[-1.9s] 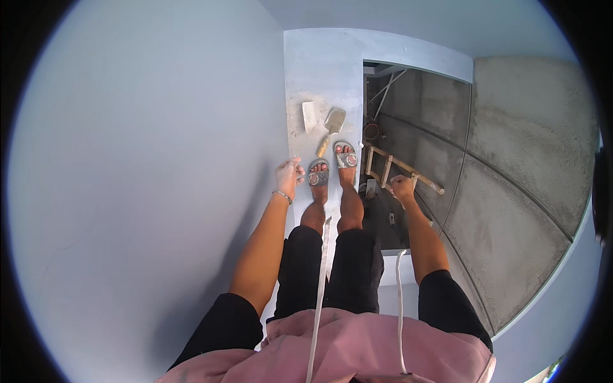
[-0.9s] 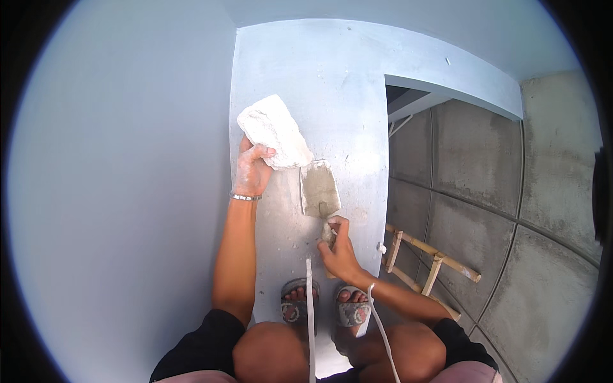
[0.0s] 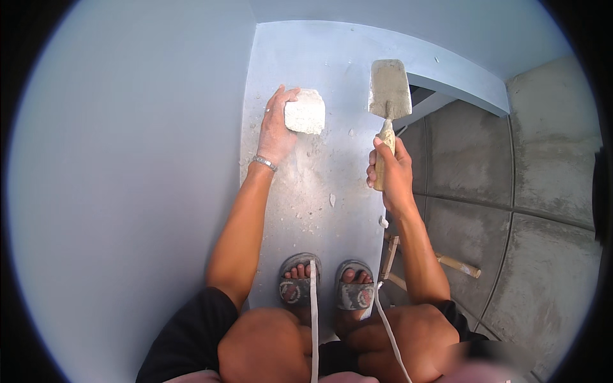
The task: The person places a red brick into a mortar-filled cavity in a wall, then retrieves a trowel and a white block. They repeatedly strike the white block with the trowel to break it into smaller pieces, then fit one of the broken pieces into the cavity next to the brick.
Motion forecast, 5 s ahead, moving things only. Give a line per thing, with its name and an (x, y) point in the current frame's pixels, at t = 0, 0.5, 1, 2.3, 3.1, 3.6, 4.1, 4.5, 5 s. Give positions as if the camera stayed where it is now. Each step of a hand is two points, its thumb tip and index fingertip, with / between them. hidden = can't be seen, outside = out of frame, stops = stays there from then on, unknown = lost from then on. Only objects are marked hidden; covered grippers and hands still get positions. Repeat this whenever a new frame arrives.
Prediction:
metal trowel with wooden handle: (389, 109) (387, 129) (377, 69) (383, 82) (384, 106) (324, 123) (327, 117) (330, 97) (323, 98)
white block: (305, 112) (323, 130) (312, 101) (321, 110) (314, 119) (318, 117) (322, 117) stops
left hand: (303, 122)/(297, 96) (324, 150)/(331, 132) (309, 98)/(303, 83) (332, 130)/(312, 112) (300, 138)/(292, 118) (301, 140)/(291, 128) (298, 126)/(297, 132) stops
right hand: (376, 140)/(375, 144) (371, 151)/(371, 156) (366, 94)/(370, 100) (380, 134)/(380, 127) (368, 164)/(372, 153) (334, 165)/(346, 156) (331, 157)/(346, 153) (331, 146)/(347, 140) (330, 141)/(345, 133)

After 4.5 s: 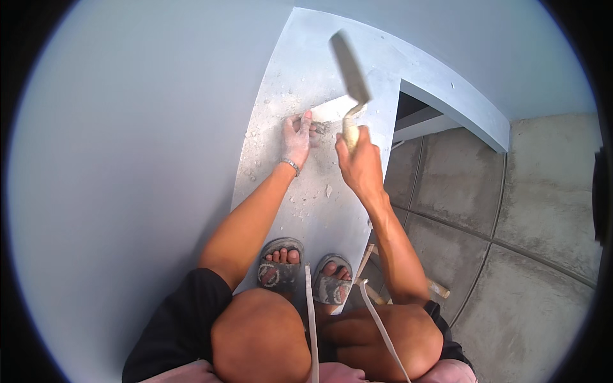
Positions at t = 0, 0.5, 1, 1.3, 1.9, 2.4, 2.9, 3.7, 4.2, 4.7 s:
metal trowel with wooden handle: (357, 90) (348, 89) (358, 108) (350, 104) (346, 115) (343, 118) (361, 114) (384, 70) (397, 62) (408, 69)
white block: (330, 113) (330, 113) (341, 113) (332, 109) (312, 121) (319, 120) (320, 119) (316, 117) stops
left hand: (307, 111)/(303, 118) (310, 111)/(305, 117) (317, 112)/(309, 110) (323, 124)/(304, 106) (297, 135)/(284, 119) (299, 135)/(289, 119) (300, 133)/(290, 119) (295, 132)/(286, 117) stops
right hand: (340, 137)/(356, 135) (340, 132)/(354, 129) (338, 145)/(345, 145) (335, 144)/(340, 143) (328, 164)/(339, 161) (334, 166)/(344, 165) (337, 162)/(349, 161) (343, 141)/(366, 128) (342, 127)/(361, 119) (344, 132)/(361, 126)

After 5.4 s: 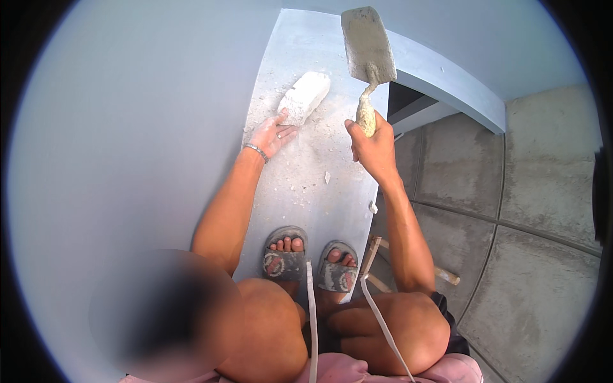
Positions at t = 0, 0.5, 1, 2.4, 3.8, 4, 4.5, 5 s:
metal trowel with wooden handle: (371, 70) (390, 101) (350, 103) (331, 113) (387, 80) (376, 97) (350, 109) (340, 121)
white block: (304, 99) (332, 125) (316, 109) (313, 118) (284, 113) (288, 126) (297, 145) (290, 131)
left hand: (287, 110)/(293, 116) (317, 120)/(335, 102) (310, 127)/(299, 96) (312, 135)/(296, 116) (285, 112)/(273, 109) (294, 123)/(283, 103) (297, 126)/(291, 123) (281, 127)/(272, 116)
right hand: (348, 124)/(355, 128) (368, 137)/(372, 145) (342, 149)/(351, 150) (333, 156)/(345, 153) (358, 130)/(364, 135) (353, 144)/(358, 150) (336, 157)/(344, 159) (319, 177)/(331, 167)

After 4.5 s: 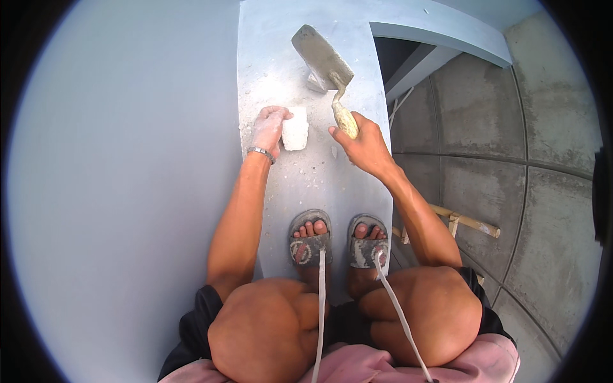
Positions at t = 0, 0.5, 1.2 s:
metal trowel with wooden handle: (333, 78) (325, 92) (306, 122)
white block: (295, 128) (284, 117) (286, 120)
left hand: (288, 109)/(283, 108) (273, 115)/(262, 108) (275, 119)/(267, 114)
right hand: (333, 130)/(343, 130) (319, 156)/(330, 143) (319, 170)/(333, 163)

